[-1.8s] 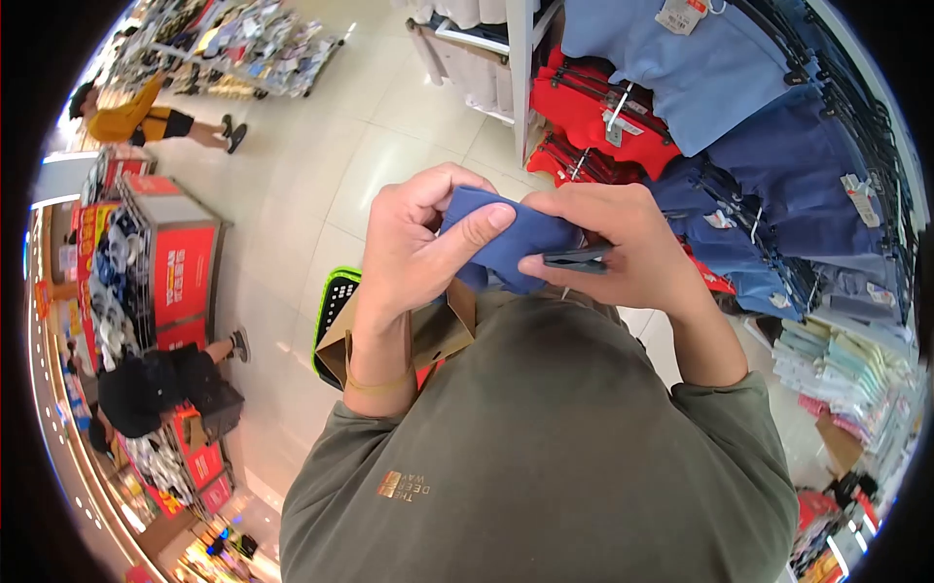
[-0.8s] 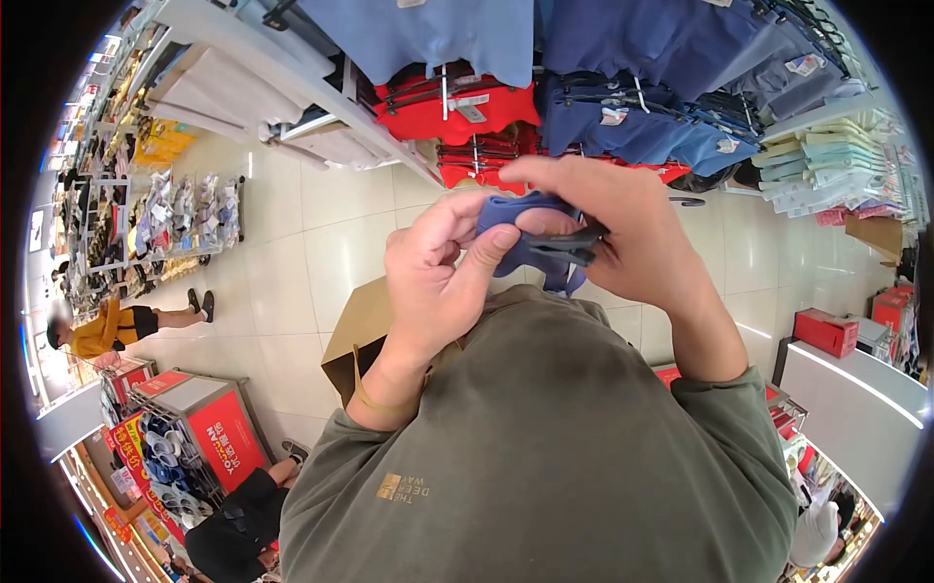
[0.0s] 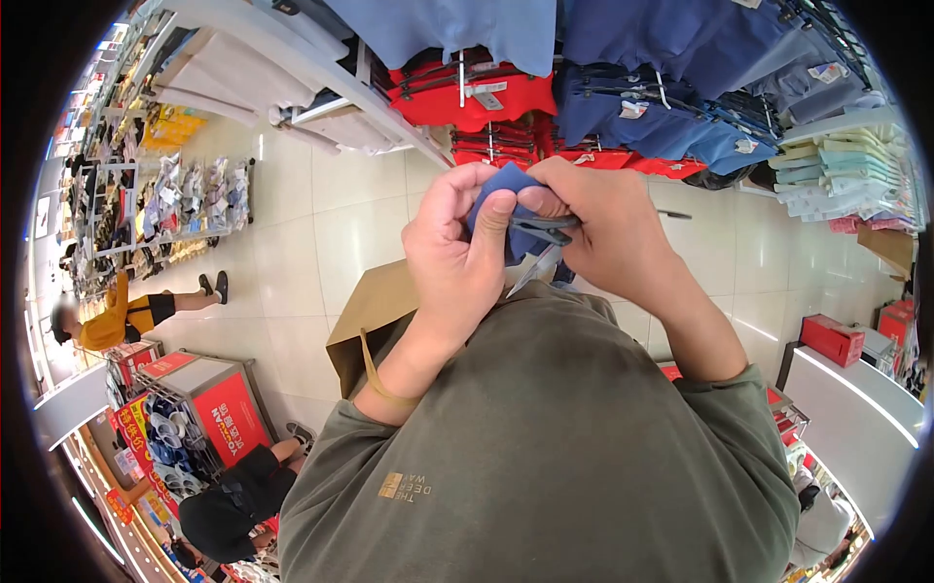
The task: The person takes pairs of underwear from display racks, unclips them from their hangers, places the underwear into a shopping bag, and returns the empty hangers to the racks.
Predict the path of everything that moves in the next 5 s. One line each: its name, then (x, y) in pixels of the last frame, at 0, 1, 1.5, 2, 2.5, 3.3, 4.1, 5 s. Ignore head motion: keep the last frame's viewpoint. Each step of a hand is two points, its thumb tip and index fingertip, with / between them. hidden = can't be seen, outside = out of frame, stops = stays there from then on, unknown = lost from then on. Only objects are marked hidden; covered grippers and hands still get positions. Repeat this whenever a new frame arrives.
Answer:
navy blue boxer briefs: (514, 204) (470, 263) (493, 274) (470, 262) (388, 246) (486, 212) (566, 265) (579, 276)
black clip hanger: (547, 226) (529, 212) (496, 232) (571, 218) (493, 185) (421, 114) (525, 198) (504, 252)
light blue boxer briefs: hidden hidden hidden (428, 344) (413, 349) (416, 318) hidden hidden
brown paper shopping bag: (372, 321) (353, 365) (351, 377) (409, 370) (399, 378) (415, 337) (361, 347) (352, 347)
left hand: (510, 192)/(497, 170) (485, 243)/(474, 220) (476, 248)/(450, 239) (424, 242)/(419, 215) (264, 224)/(277, 203) (276, 192)/(295, 174) (534, 210)/(525, 193) (544, 255)/(539, 240)
right hand: (541, 212)/(550, 195) (527, 202)/(545, 205) (490, 209)/(505, 211) (694, 245)/(652, 180) (504, 256)/(494, 219) (619, 187)/(603, 183) (548, 226)/(568, 222) (562, 238)/(578, 232)

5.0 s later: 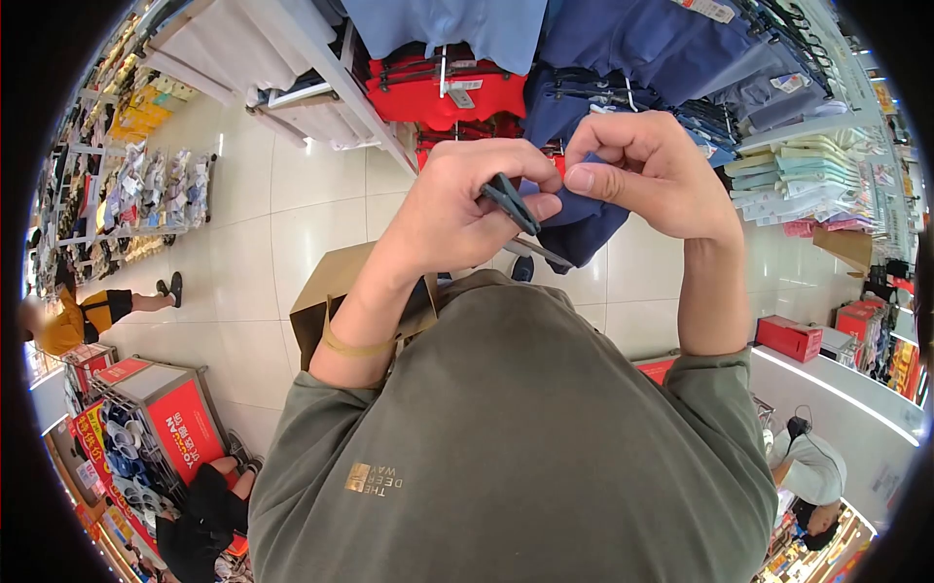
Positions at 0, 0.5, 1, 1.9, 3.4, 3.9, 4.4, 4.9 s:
navy blue boxer briefs: (581, 222) (542, 214) (564, 218) (562, 260) (657, 232) (718, 186) (720, 185) (767, 151)
black clip hanger: (508, 201) (503, 173) (509, 201) (556, 189) (693, 168) (738, 137) (740, 153) (802, 132)
light blue boxer briefs: hidden hidden hidden hidden (576, 309) (621, 270) hidden hidden
brown paper shopping bag: (343, 299) (348, 294) (341, 298) (357, 337) (564, 328) (603, 293) (640, 164) (666, 107)
left hand: (545, 207)/(543, 189) (534, 178)/(533, 165) (553, 180)/(546, 157) (539, 187)/(549, 211) (716, 193)/(695, 169) (687, 148)/(671, 135) (727, 121)/(712, 116) (719, 97)/(716, 72)
right hand: (570, 181)/(579, 182) (549, 195)/(558, 153) (564, 194)/(567, 170) (584, 244)/(585, 229) (712, 195)/(710, 177) (797, 208)/(791, 191) (769, 172)/(761, 168) (818, 161)/(816, 155)

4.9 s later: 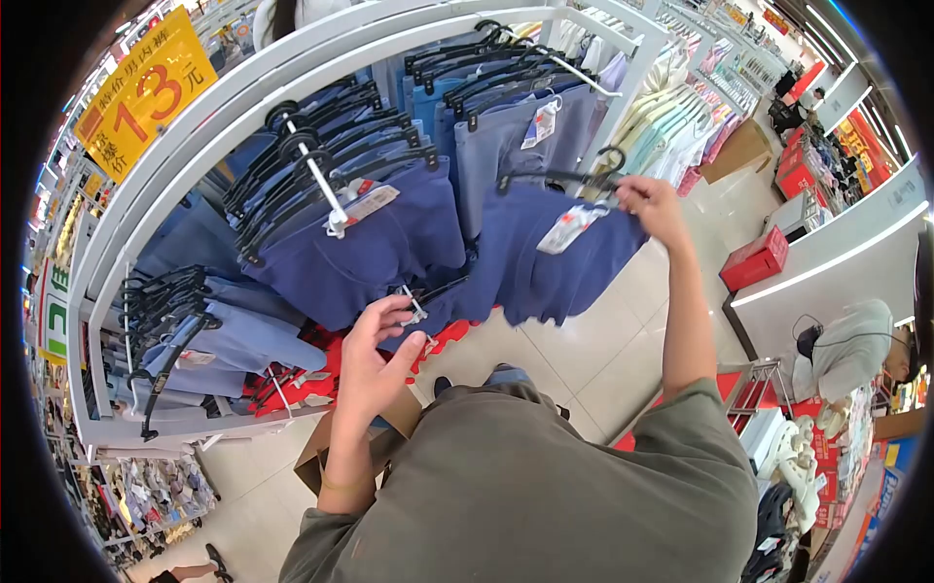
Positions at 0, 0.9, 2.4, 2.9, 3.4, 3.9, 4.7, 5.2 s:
navy blue boxer briefs: (558, 251) (541, 168) (554, 170) (554, 170) (554, 170) (554, 170) (581, 263) (563, 251)
black clip hanger: (584, 178) (527, 99) (537, 88) (537, 88) (537, 88) (534, 99) (595, 161) (587, 171)
brown paper shopping bag: (365, 437) (538, 459) (513, 550) (524, 533) (545, 485) (569, 451) (575, 396) (573, 404)
left hand: (420, 336)/(406, 302) (490, 386)/(470, 374) (478, 506)/(461, 497) (496, 481)/(481, 471) (517, 432)/(502, 424) (546, 375)/(533, 366) (643, 281)/(633, 255) (635, 285)/(636, 259)
right hand: (621, 193)/(615, 187) (572, 96)/(564, 91) (599, 125)/(597, 120) (609, 130)/(602, 128) (621, 142)/(622, 125) (601, 107)/(606, 92) (648, 173)/(656, 185) (646, 184)/(653, 196)

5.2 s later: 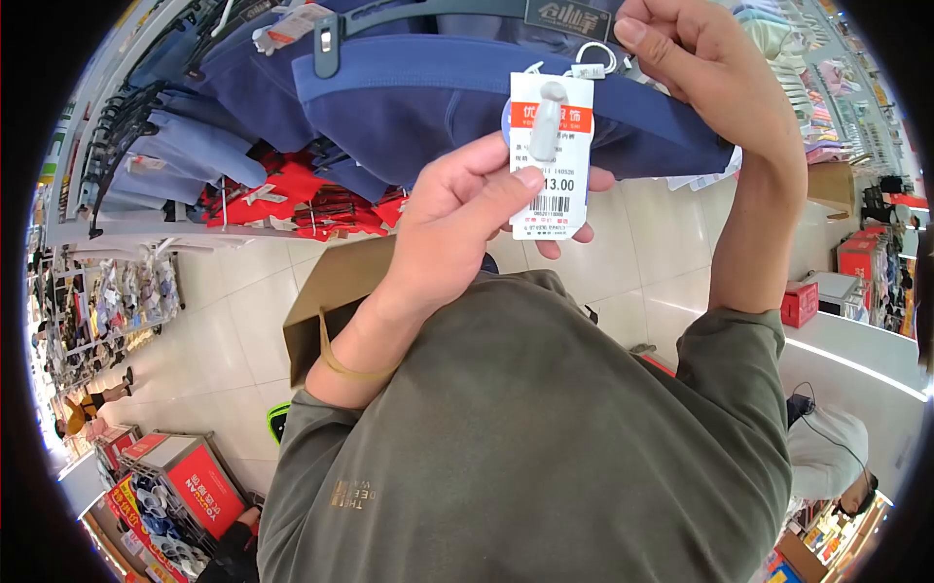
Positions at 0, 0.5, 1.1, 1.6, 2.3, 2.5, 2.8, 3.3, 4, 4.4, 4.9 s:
navy blue boxer briefs: (496, 109) (487, 118) (492, 105) (488, 113) (484, 124) (481, 121) (432, 176) (313, 270) (256, 257) (305, 241) (319, 146)
black clip hanger: (566, 17) (555, 9) (554, 12) (556, 20) (545, 30) (544, 32) (465, 93) (241, 245) (184, 268) (226, 187) (240, 107)
light blue boxer briefs: hidden hidden hidden hidden hidden hidden hidden hidden hidden (181, 391) (169, 285)
brown paper shopping bag: (339, 299) (347, 315) (381, 310) (385, 307) (375, 325) (373, 324) (324, 366) (276, 457) (222, 472) (179, 407) (159, 297)
left hand: (534, 167)/(570, 138) (520, 195)/(566, 124) (556, 185)/(585, 125) (587, 177)/(579, 133) (549, 162)/(589, 159) (556, 173)/(592, 163) (488, 188)/(559, 171) (299, 325)/(330, 297) (156, 390)/(160, 374) (103, 280)/(115, 250) (92, 196)/(102, 170)
right hand: (620, 24)/(635, 53) (615, 11)/(633, 42) (615, 13)/(635, 40) (613, 25)/(636, 49) (600, 31)/(626, 55) (604, 48)/(619, 62) (505, 75)/(522, 74) (238, 242)/(249, 228) (181, 271)/(185, 262) (230, 176)/(233, 172) (248, 101)/(260, 97)

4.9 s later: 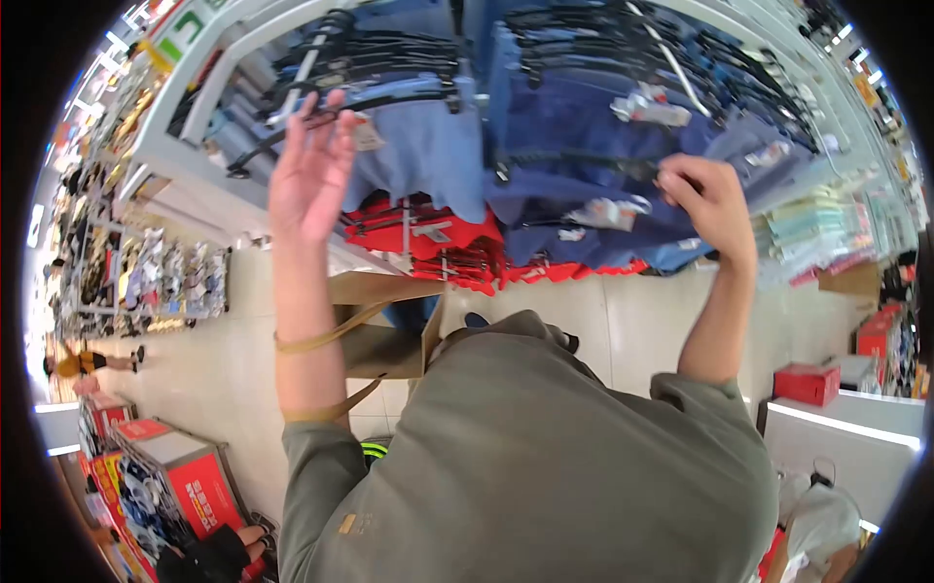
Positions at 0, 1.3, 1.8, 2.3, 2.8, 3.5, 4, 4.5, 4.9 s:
navy blue boxer briefs: (584, 216) (379, 163) stops
black clip hanger: (620, 165) (340, 103) stops
light blue boxer briefs: (409, 313) hidden hidden hidden (400, 409) (314, 496) (345, 468) (404, 403) (501, 387)
brown paper shopping bag: (379, 324) (214, 410) (234, 429) (310, 460) (347, 475) (291, 473) (264, 516) (343, 483) (360, 486)
left hand: (286, 123)/(317, 98) (246, 286)/(272, 260) (289, 344)/(303, 344) (284, 291)/(296, 294) (552, 445)/(546, 437) (339, 410)/(343, 409) (295, 466)/(322, 447) (359, 390)/(353, 360) (466, 408)/(456, 347)
right hand: (663, 177)/(664, 178) (339, 263)/(354, 269) (377, 145)/(398, 161) (360, 471)/(347, 468) (398, 424)/(383, 413) (329, 509)/(320, 488) (407, 454)/(379, 416) (450, 390)/(430, 383) (511, 329)/(483, 324)

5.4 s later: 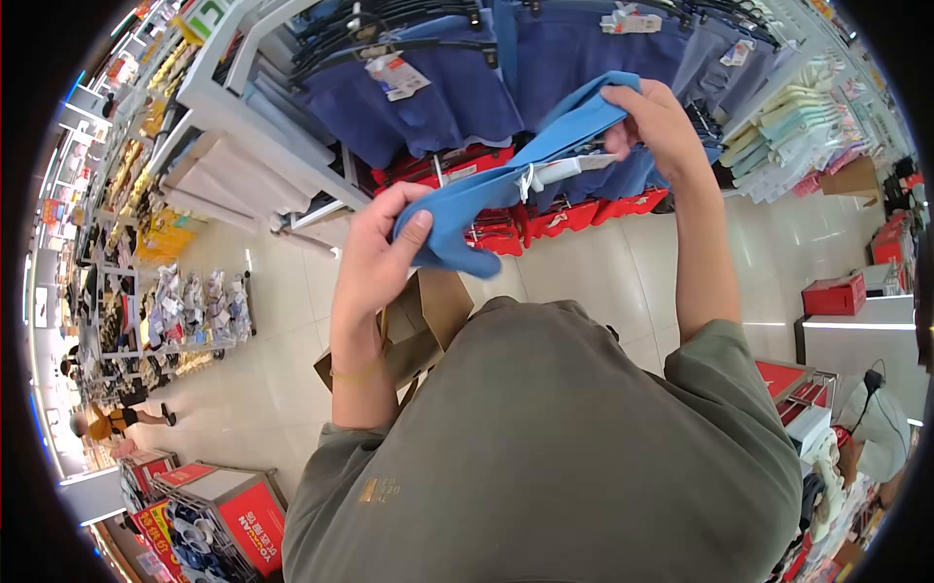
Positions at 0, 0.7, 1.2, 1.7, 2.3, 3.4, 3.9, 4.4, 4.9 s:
light blue boxer briefs: (504, 182) (433, 253) (419, 269) (443, 262) (446, 261) (394, 293) (401, 306) (422, 322) (423, 307)
brown paper shopping bag: (409, 328) (370, 342) (382, 354) (393, 350) (405, 359) (355, 386) (352, 392) (324, 406) (329, 411)
left hand: (431, 213)/(439, 206) (382, 240)/(378, 214) (363, 237)/(370, 238) (381, 262)/(375, 246) (335, 237)/(356, 242) (344, 264)/(370, 271) (368, 288)/(380, 280) (393, 299)/(405, 275) (391, 291)/(403, 272)
right hand: (602, 90)/(601, 111) (450, 238)/(449, 243) (494, 282)/(464, 257) (531, 241)/(507, 229) (556, 263)/(538, 244) (403, 299)/(407, 277) (414, 299)/(419, 294) (407, 319)/(396, 297) (413, 294)/(429, 268)

